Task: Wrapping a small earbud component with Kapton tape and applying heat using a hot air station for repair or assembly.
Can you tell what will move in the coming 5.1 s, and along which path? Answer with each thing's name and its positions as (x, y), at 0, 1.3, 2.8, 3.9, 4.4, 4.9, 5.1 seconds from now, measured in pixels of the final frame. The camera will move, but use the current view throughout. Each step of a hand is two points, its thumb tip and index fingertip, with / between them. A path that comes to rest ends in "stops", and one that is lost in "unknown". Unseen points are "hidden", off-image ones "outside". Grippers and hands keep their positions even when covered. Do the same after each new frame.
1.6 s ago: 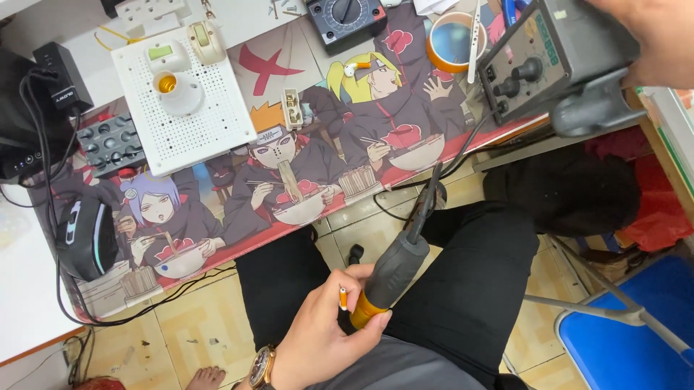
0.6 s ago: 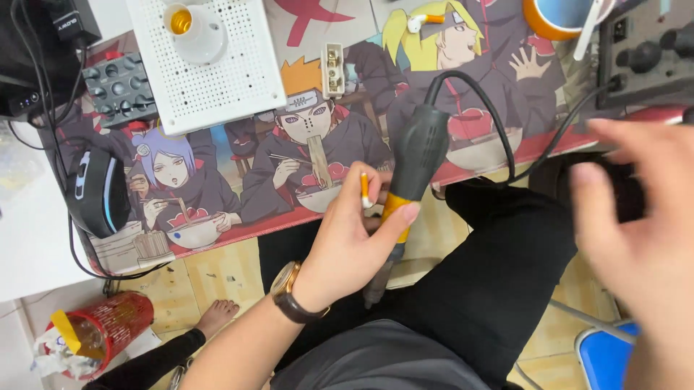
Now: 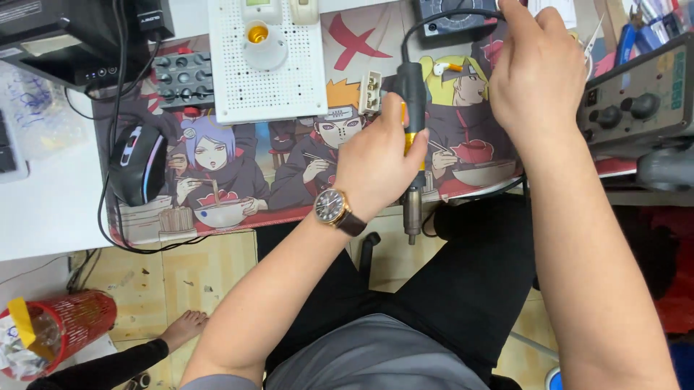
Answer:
black and yellow hot air gun: (413, 135) (376, 152) stops
white earbud with orange-taped stem: (403, 113) (294, 185) (336, 269) (337, 251) (332, 251) (332, 271) (352, 291)
left hand: (423, 131)/(401, 124) (325, 182)/(298, 192) (343, 266)/(341, 270) (339, 253)/(339, 248) (336, 252)/(337, 247) (335, 275)/(343, 272) (353, 297)/(361, 303)
right hand: (518, 36)/(503, 1) (542, 147)/(581, 98) (650, 123)/(676, 88) (646, 120)/(657, 103) (644, 115)/(661, 101) (572, 210)/(573, 224) (374, 282)/(370, 291)

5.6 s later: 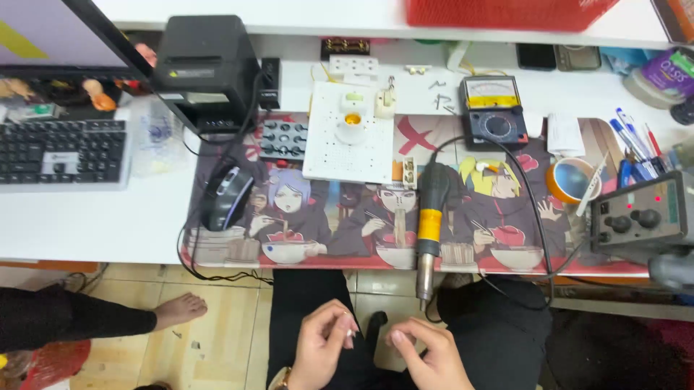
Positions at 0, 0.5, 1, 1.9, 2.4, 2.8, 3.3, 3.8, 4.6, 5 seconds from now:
white earbud with orange-taped stem: (350, 335) (358, 320) (415, 341) (407, 354) (407, 353) (386, 328) (365, 302) (409, 328) (410, 339) (405, 348)
left hand: (348, 314)/(353, 334) (362, 321)/(367, 335) (414, 340)/(424, 335) (408, 343)/(421, 342) (406, 345)/(419, 349) (386, 325)/(399, 335) (364, 307)/(376, 310) (407, 328)/(416, 320) (398, 328)/(412, 317) (403, 341)/(420, 345)
right hand: (393, 330)/(390, 344) (391, 337)/(389, 354) (411, 357)/(399, 347) (403, 364)/(398, 360) (401, 363)/(400, 353) (404, 348)/(398, 339) (415, 329)/(406, 320) (406, 348)/(403, 337) (407, 348)/(407, 337) (404, 363)/(406, 347)

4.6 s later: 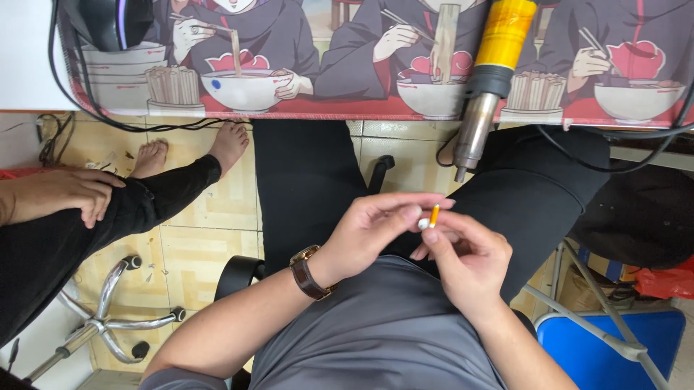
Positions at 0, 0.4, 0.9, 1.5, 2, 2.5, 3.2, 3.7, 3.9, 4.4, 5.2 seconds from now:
white earbud with orange-taped stem: (430, 219) (424, 234) (420, 235) (447, 203) (419, 233) (419, 230) (418, 231) (448, 204) (448, 201) (430, 222) (417, 229)
left hand: (417, 211)/(438, 195) (423, 231)/(447, 235) (421, 227)/(443, 234) (413, 213)/(440, 200) (417, 236)/(439, 236) (417, 234)/(438, 236) (417, 230)/(439, 237) (386, 189)/(409, 180) (382, 183)/(401, 179) (409, 206)/(432, 192) (415, 227)/(437, 235)
right hand: (425, 229)/(427, 216) (419, 245)/(425, 229) (415, 243)/(421, 228) (442, 214)/(442, 201) (412, 246)/(417, 232) (411, 245)/(418, 231) (410, 246)/(417, 232) (441, 214)/(441, 202) (442, 211)/(441, 199) (423, 231)/(425, 217) (409, 241)/(414, 229)

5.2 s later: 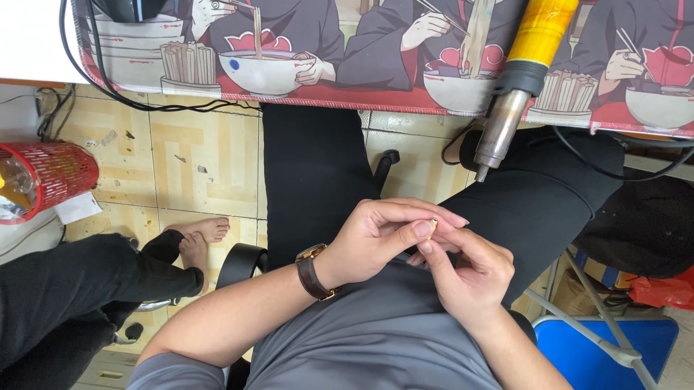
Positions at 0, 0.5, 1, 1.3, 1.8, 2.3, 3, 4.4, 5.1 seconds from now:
white earbud with orange-taped stem: (433, 226) (432, 224) (431, 223) (458, 203) (466, 200) (436, 222) (431, 232) (446, 218) (453, 214)
left hand: (433, 225)/(454, 234) (431, 225)/(452, 237) (431, 222)/(452, 234) (410, 191)/(439, 175) (413, 190)/(438, 189) (434, 220)/(457, 206) (431, 233)/(456, 244) (431, 230)/(454, 197) (431, 216)/(456, 193)
right hand: (423, 238)/(428, 227) (421, 243)/(428, 228) (421, 240)/(428, 227) (451, 212)/(450, 203) (458, 208)/(459, 194) (426, 232)/(429, 221) (422, 247)/(431, 232) (441, 228)/(444, 213) (446, 222)/(447, 208)

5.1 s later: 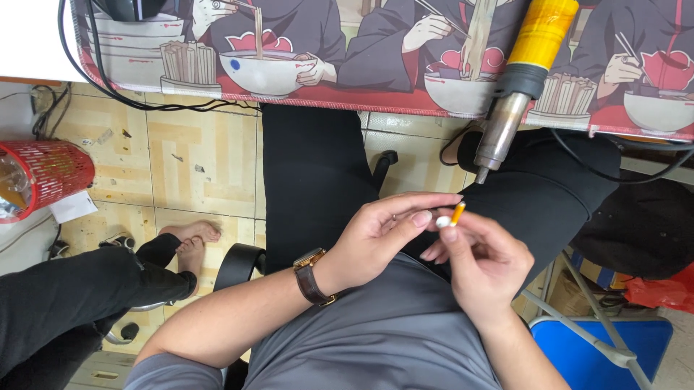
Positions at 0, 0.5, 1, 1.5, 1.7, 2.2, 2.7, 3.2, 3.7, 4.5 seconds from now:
white earbud with orange-taped stem: (452, 217) (433, 228) (432, 228) (431, 228) (429, 227) (428, 225) (429, 223) (466, 203) (460, 206) (432, 263)
left hand: (430, 219)/(455, 196) (435, 234)/(461, 235) (433, 234)/(458, 237) (430, 233)/(453, 245) (429, 231)/(451, 248) (428, 230)/(448, 249) (429, 227)/(450, 244) (412, 199)/(429, 175) (419, 203)/(441, 194) (427, 264)/(451, 271)
right hand: (445, 225)/(446, 210) (423, 244)/(427, 233) (423, 243)/(427, 232) (421, 246)/(428, 232) (420, 246)/(427, 233) (418, 246)/(426, 232) (419, 245)/(426, 231) (457, 211)/(458, 197) (449, 214)/(452, 201) (422, 275)/(442, 258)

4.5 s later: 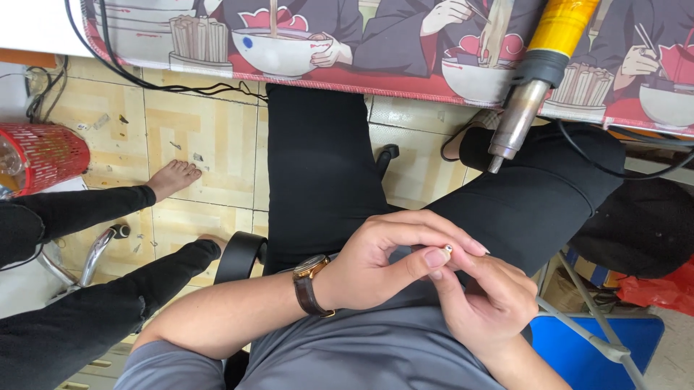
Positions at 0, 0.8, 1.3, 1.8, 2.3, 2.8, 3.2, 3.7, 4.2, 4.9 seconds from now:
white earbud with orange-taped stem: (447, 251) (443, 247) (444, 242) (444, 242) (451, 225) (476, 194) (453, 223) (446, 240) stops
left hand: (446, 251)/(470, 259) (443, 249)/(458, 271) (441, 245)/(459, 265) (440, 243)/(456, 268) (447, 234)/(470, 211) (420, 183)/(438, 168) (435, 210)/(462, 198) (446, 246)/(468, 246) (446, 247)/(467, 251) (445, 243)/(466, 256)
right hand: (432, 265)/(454, 248) (428, 264)/(447, 250) (427, 262)/(445, 250) (426, 262)/(445, 250) (447, 235)/(453, 226) (468, 202)/(470, 191) (448, 229)/(447, 220) (431, 257)/(444, 244) stops

